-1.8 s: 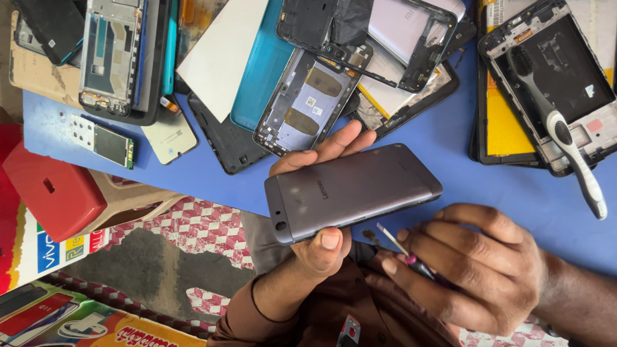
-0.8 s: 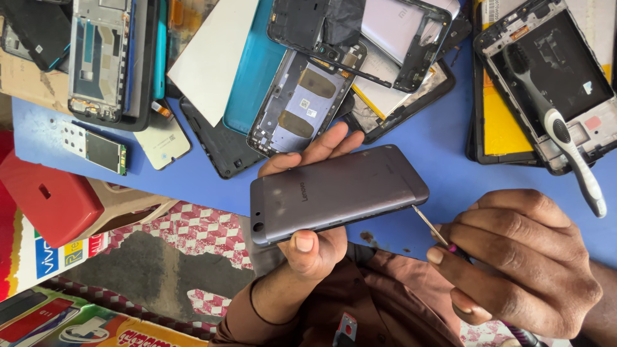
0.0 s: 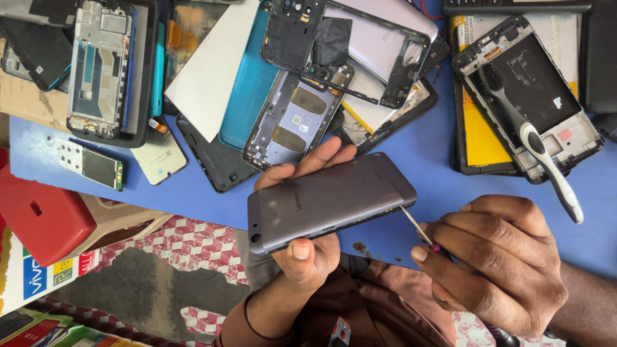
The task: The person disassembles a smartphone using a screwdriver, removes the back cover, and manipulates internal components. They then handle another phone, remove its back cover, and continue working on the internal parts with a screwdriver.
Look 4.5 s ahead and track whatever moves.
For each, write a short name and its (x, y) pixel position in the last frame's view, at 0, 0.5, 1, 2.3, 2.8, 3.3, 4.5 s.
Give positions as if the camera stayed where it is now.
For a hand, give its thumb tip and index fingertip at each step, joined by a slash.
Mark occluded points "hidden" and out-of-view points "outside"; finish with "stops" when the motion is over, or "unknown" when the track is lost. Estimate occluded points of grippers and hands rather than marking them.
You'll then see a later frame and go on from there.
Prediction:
smartphone body with orange flex cable: (332, 205) (335, 205) (338, 202) (345, 208) (336, 210) (340, 215) (353, 225)
grey Lenovo back cover: (332, 200) (335, 200) (338, 198) (343, 202) (338, 203) (341, 205) (381, 203)
pink and black screwdriver: (447, 258) (445, 255) (473, 266) (521, 248) (503, 254) (489, 235) (508, 250)
left hand: (305, 245)/(290, 164) (318, 244)/(290, 161) (330, 242)/(289, 146) (304, 243)/(296, 131) (283, 223)/(309, 134) (293, 235)/(313, 143) (319, 245)/(322, 139)
right hand: (415, 266)/(422, 250) (407, 273)/(419, 248) (448, 276)/(435, 240) (466, 240)/(453, 218) (433, 241)/(438, 215) (434, 244)/(436, 208) (464, 196)/(465, 196)

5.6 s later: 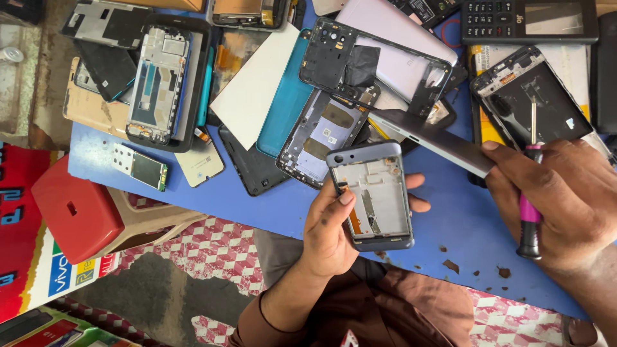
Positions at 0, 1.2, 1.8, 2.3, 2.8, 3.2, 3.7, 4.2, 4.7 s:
smartphone body with orange flex cable: (371, 197) (379, 200) (372, 200) (378, 200) (381, 201) (379, 198) (367, 180) (355, 182) (370, 183)
grey Lenovo back cover: (432, 141) (422, 145) (557, 74) (586, 36) (564, 39) (495, 71) stops
grey plastic phone frame: (371, 197) (379, 199) (372, 199) (378, 199) (381, 200) (379, 197) (366, 179) (355, 181) (370, 183)
pink and black screwdriver: (530, 198) (498, 193) outside outside outside outside (483, 247) (473, 229) (468, 246)
left hand: (347, 190)/(383, 156) (354, 190)/(381, 153) (347, 185)/(375, 154) (355, 184)/(382, 155) (357, 183)/(384, 154) (357, 189)/(381, 154) (352, 188)/(363, 145) (339, 185)/(353, 143) (353, 199)/(369, 142)
right hand: (500, 167)/(495, 146) (476, 167)/(467, 148) (613, 119)/(616, 125) outside outside (572, 158)/(575, 143) (431, 237)/(430, 213) (424, 231)/(427, 206) (411, 248)/(421, 233)

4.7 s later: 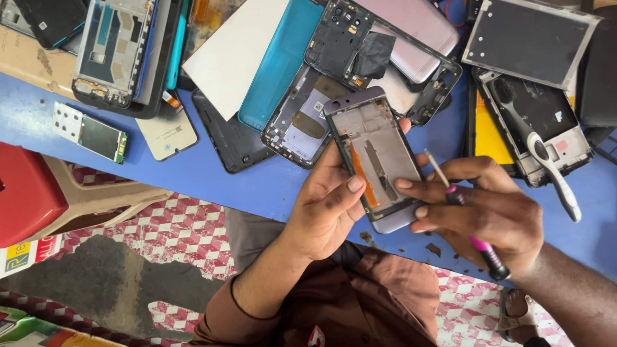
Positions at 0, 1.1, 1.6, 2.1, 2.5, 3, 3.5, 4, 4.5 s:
smartphone body with orange flex cable: (375, 160) (342, 172) (343, 170) (343, 170) (348, 169) (352, 168) (350, 168) (353, 167) (359, 168)
grey plastic phone frame: (375, 160) (342, 172) (343, 170) (343, 170) (348, 169) (352, 168) (350, 168) (354, 166) (361, 166)
pink and black screwdriver: (472, 229) (502, 264) (491, 273) (472, 264) (517, 250) (464, 246) (466, 258) (468, 253) (482, 263)
left hand: (359, 177)/(373, 114) (364, 210)/(309, 130) (367, 208)/(310, 134) (370, 201)/(298, 132) (386, 201)/(309, 134) (381, 199)/(309, 130) (379, 198)/(307, 128) (383, 200)/(314, 121) (386, 196)/(318, 117)
right hand: (410, 230)/(426, 215) (517, 304)/(464, 241) (470, 275)/(458, 236) (450, 255)/(447, 227) (492, 248)/(470, 213) (428, 242)/(439, 219) (435, 243)/(440, 227) (432, 241)/(444, 227) (452, 239)/(450, 223)

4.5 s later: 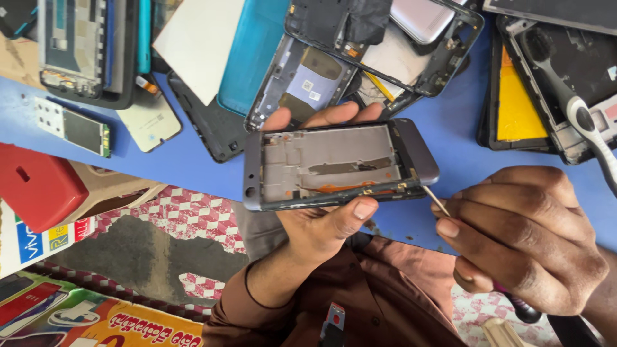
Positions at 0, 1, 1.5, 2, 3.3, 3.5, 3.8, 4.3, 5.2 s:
smartphone body with orange flex cable: (337, 166) (326, 186) (340, 195) (349, 193) (383, 156) (381, 153) (381, 147) (368, 163) (388, 183)
grey plastic phone frame: (340, 164) (331, 156) (345, 166) (358, 169) outside outside outside outside outside
pink and black screwdriver: (487, 270) (502, 274) (586, 179) (555, 201) outside outside outside (494, 184) (501, 205)
left hand: (369, 199)/(288, 106) (349, 235)/(281, 116) (366, 249)/(303, 117) (378, 247)/(318, 107) (387, 207)/(384, 123) (389, 203)/(377, 121) (389, 196)/(378, 143) (392, 209)/(299, 139) (354, 219)/(323, 183)
right hand: (452, 241)/(450, 222) (460, 240)/(458, 211) (488, 193)/(511, 169) (475, 204)/(476, 184) outside outside outside (433, 242)/(444, 181) (499, 267)/(451, 168)

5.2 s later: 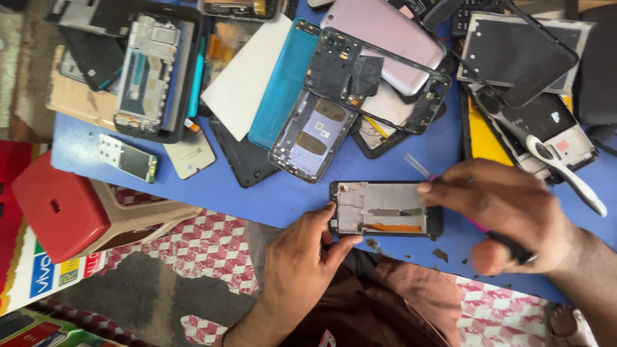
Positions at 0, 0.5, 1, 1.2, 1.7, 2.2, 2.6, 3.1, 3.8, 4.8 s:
smartphone body with orange flex cable: (386, 209) (391, 204) (390, 201) (390, 201) (400, 190) (399, 196) (400, 192) (401, 188) (398, 198) (394, 199)
pink and black screwdriver: (470, 214) (542, 195) (554, 148) (562, 148) (539, 167) (514, 176) (522, 168) (528, 173) (505, 181) (464, 179)
left hand: (357, 239)/(330, 206) (365, 238)/(343, 193) (441, 143)/(449, 108) (424, 191)/(456, 120) (419, 184)/(454, 116) (421, 182)/(451, 118) (420, 182)/(452, 117) (431, 168)/(451, 115) (425, 181)/(450, 125) (434, 162)/(448, 121)
right hand: (471, 259)/(433, 189) (553, 196)/(526, 143) (504, 161)/outside (512, 160)/outside (493, 184)/(595, 134) (482, 183)/(547, 149) (481, 177)/(528, 146) (579, 176)/(499, 162) (477, 204)/(470, 171) (446, 205)/(449, 174)

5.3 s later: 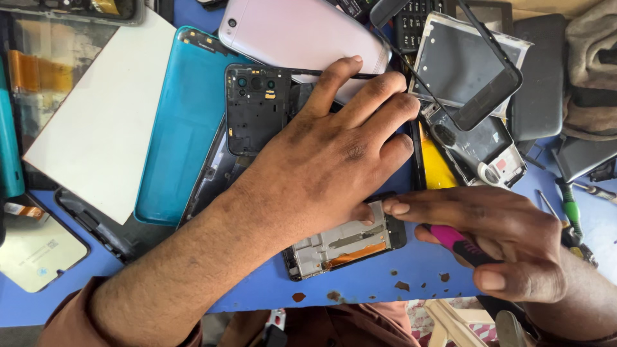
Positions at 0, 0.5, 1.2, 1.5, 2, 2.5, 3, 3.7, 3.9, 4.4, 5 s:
pink and black screwdriver: (446, 236) (453, 231) (441, 233) (487, 206) (445, 220) (446, 218) (450, 225) (448, 232) (444, 237) (436, 250) (447, 238)
left hand: (371, 195)/(383, 146) (372, 185)/(382, 148) (375, 170)/(385, 143) (367, 205)/(383, 153) (367, 212)/(382, 151) (367, 220)/(384, 150) (367, 216)/(384, 151) (366, 212)/(387, 150) (366, 209)/(386, 150) (366, 198)/(383, 151) (368, 200)/(388, 148)
right hand: (475, 266)/(413, 207) (408, 239)/(478, 252) (412, 220)/(471, 257) (469, 209)/(467, 191) (500, 219)/(422, 209) (479, 221)/(439, 224) (435, 237)/(433, 215) (403, 249)/(457, 225) (401, 244)/(490, 255) (392, 241)/(475, 287) (420, 228)/(449, 233)

